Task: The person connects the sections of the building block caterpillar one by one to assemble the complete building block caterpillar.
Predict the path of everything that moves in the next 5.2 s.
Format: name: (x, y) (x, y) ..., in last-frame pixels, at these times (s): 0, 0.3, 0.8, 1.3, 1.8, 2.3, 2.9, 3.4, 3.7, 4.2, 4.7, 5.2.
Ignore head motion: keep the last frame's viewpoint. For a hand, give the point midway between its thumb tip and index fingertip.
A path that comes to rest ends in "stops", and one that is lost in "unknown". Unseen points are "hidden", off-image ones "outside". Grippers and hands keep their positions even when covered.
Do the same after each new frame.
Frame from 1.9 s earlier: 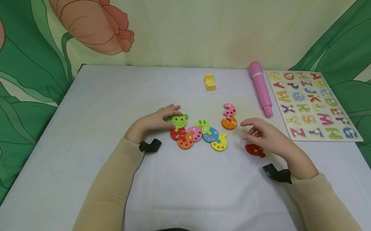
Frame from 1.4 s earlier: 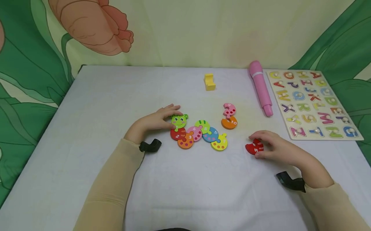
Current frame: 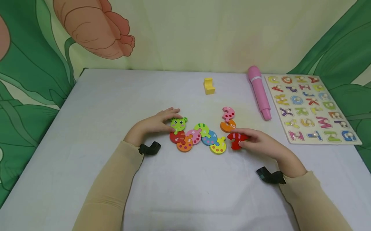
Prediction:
red caterpillar block number 8: (237, 140) (231, 138) (228, 137) stops
pink dotted caterpillar block number 9: (228, 114) (228, 114) (228, 114) (228, 114) (228, 114) (228, 114) (228, 110) (224, 111) (224, 111) (225, 110) (234, 113) (242, 123)
right hand: (237, 138) (234, 136) (231, 135) (229, 137) (228, 139) (233, 119) (227, 110) (227, 109) (227, 110) (228, 106) (237, 108) (242, 118)

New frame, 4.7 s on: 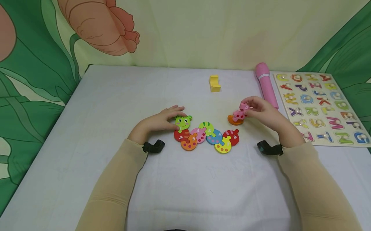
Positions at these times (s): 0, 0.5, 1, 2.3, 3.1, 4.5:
pink dotted caterpillar block number 9: (241, 112) (249, 123) (244, 127) (241, 129) stops
orange caterpillar tail block number 10: (235, 120) (235, 120) (235, 120) (235, 120) (235, 120) (260, 120)
right hand: (244, 107) (249, 117) (248, 125) (243, 128) (243, 126) (260, 121)

